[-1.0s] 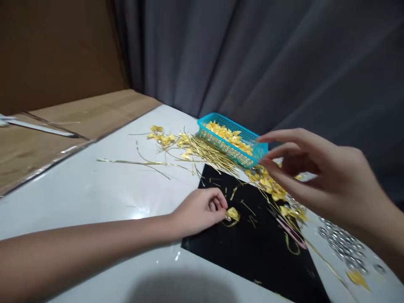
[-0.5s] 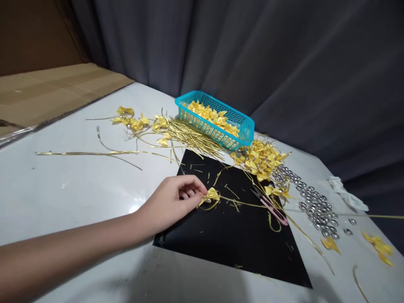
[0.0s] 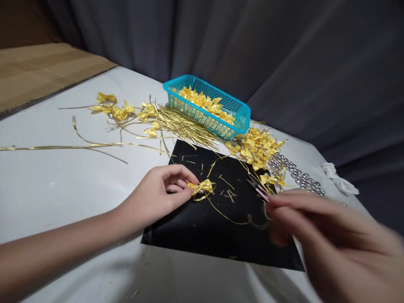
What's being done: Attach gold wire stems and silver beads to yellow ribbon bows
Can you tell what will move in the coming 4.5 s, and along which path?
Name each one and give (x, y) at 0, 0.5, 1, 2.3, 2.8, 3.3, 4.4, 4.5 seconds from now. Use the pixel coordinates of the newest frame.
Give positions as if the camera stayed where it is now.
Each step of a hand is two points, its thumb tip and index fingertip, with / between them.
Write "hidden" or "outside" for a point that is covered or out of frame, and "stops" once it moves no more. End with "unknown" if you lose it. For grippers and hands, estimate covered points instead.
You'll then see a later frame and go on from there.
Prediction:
yellow ribbon bow with silver bead: (202, 188) (207, 193) (209, 197) (204, 199) (205, 198) (206, 196) (210, 196) (209, 197)
long gold thread: (237, 222) (223, 188) (219, 206) hidden hidden (218, 202) (212, 206) (214, 207)
left hand: (198, 191)/(196, 189) (203, 194)/(200, 193) (207, 199)/(202, 197) (211, 212)/(195, 205) (203, 212)/(194, 204) (204, 204)/(196, 202) (208, 210)/(203, 203) (207, 209)/(201, 204)
right hand: (281, 214)/(278, 206) (219, 213)/(207, 204) (228, 211)/(215, 205) (211, 214)/(201, 212) unknown

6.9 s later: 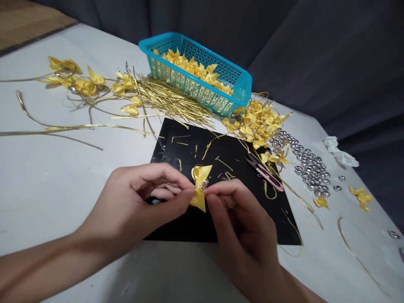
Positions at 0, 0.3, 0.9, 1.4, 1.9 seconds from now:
left hand: (188, 193)/(193, 196) (184, 195)/(192, 201) (186, 193)/(194, 199) (185, 189)/(192, 193) (187, 197)/(197, 204)
right hand: (211, 196)/(203, 199) (209, 198)/(204, 208) (205, 203)/(201, 205) (205, 205)/(200, 196) (207, 194)/(201, 188)

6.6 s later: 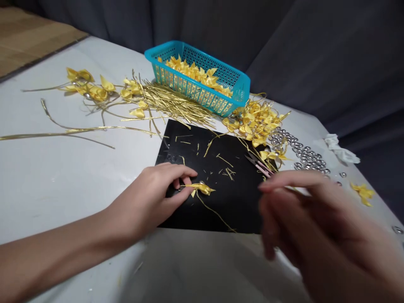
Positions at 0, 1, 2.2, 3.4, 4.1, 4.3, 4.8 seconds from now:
yellow ribbon bow with silver bead: (201, 189) (208, 187) (207, 190) (198, 182) (192, 179) (195, 179) (199, 181)
long gold thread: hidden (202, 195) (205, 204) (203, 205) (188, 195) (188, 196) (196, 192)
left hand: (193, 185)/(196, 183) (207, 188)/(205, 200) (200, 187)/(196, 199) (197, 179)/(191, 192) (193, 176)/(185, 189) (195, 177)/(188, 189) (197, 182)/(192, 193)

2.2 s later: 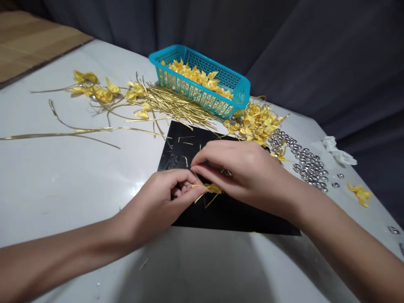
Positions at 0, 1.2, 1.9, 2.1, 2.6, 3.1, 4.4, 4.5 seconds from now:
yellow ribbon bow with silver bead: (210, 189) (201, 181) (196, 178) (198, 178) (203, 181) (203, 184) (195, 178) (195, 178)
long gold thread: (208, 202) (207, 202) (191, 194) (191, 195) (199, 191) (215, 188) (200, 191) (198, 193)
left hand: (203, 187)/(199, 198) (201, 178)/(195, 191) (197, 175)/(189, 188) (199, 176)/(192, 188) (201, 181)/(196, 192) (198, 186)/(194, 196) (193, 177)/(185, 189) (192, 178)/(184, 189)
right hand: (198, 168)/(197, 174) (218, 181)/(213, 191) (197, 205)/(198, 213) (200, 202)/(198, 211) (204, 188)/(205, 196) (229, 187)/(224, 191) (212, 201)/(214, 211) (213, 206)/(211, 214)

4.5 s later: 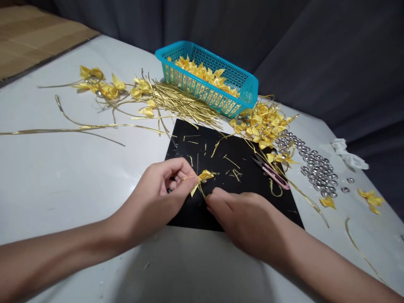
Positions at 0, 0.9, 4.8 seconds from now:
yellow ribbon bow with silver bead: (202, 178) (206, 186) (212, 188)
long gold thread: (203, 194) (215, 206) hidden
left hand: (199, 178)/(191, 190) (203, 186)/(196, 196) (198, 190)/(200, 199)
right hand: (218, 207)/(216, 216) (205, 171)/(205, 180) unknown

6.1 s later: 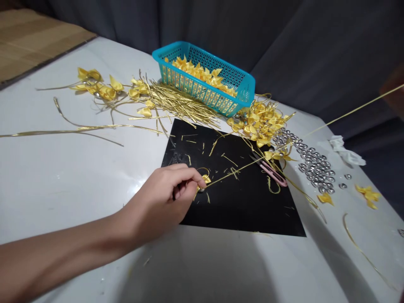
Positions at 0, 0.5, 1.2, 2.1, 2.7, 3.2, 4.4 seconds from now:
yellow ribbon bow with silver bead: (204, 181) (198, 185) (199, 193) (200, 192) (200, 193) (201, 186) (207, 210)
long gold thread: hidden hidden (244, 177) (243, 180) (243, 183) (228, 184) (220, 185)
pink thread snips: (270, 171) (270, 171) (270, 171) (301, 184) (268, 225) (245, 185) (252, 166)
left hand: (195, 184)/(203, 194) (198, 188)/(197, 200) (200, 192)/(200, 204) (200, 193)/(199, 205) (202, 192)/(201, 202) (202, 186)/(204, 193) (213, 202)/(208, 201)

